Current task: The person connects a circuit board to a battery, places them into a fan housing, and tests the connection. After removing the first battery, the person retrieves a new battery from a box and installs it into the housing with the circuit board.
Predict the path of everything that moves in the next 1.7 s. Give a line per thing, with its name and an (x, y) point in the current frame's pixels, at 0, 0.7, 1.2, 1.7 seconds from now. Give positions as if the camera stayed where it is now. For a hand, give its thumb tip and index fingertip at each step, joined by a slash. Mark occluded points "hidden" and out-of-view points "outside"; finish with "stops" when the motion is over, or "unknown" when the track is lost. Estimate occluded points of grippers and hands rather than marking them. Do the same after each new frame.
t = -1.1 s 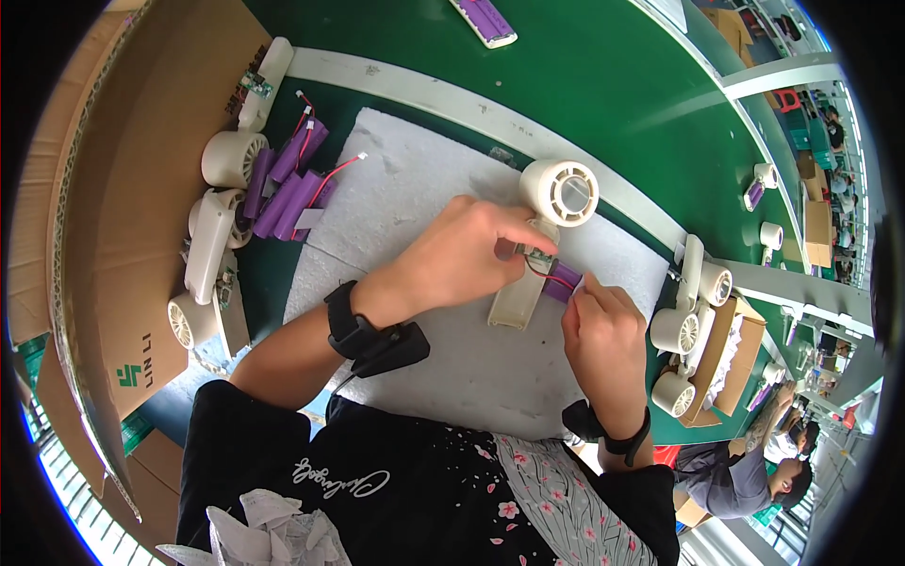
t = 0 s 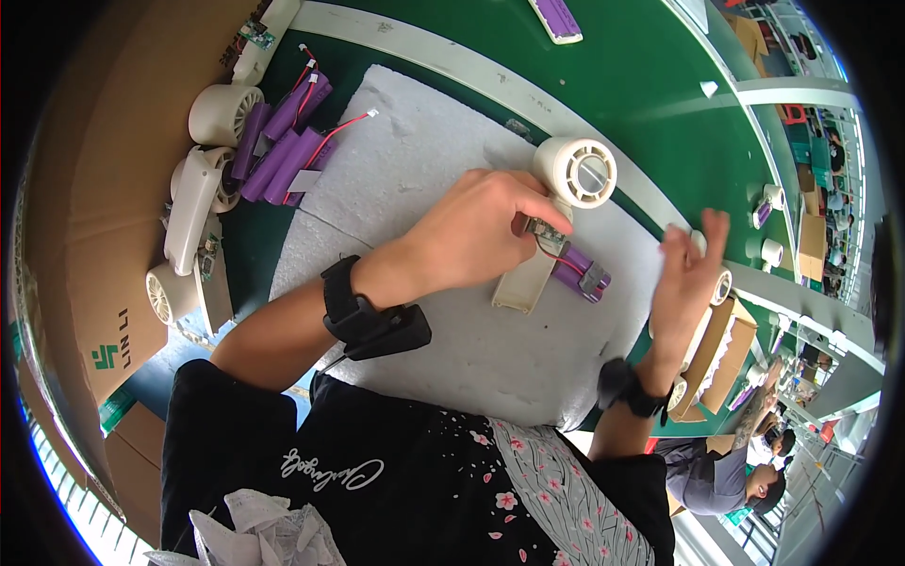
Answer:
purple battery pack: (580, 273) (566, 327) (577, 335) (531, 304)
left hand: (524, 234)/(564, 225) (528, 247)/(565, 231) (528, 265)/(563, 249) (515, 253)/(565, 245)
right hand: (660, 238)/(676, 217) (569, 355)/(569, 259) (567, 387)/(578, 282) (521, 340)/(550, 273)

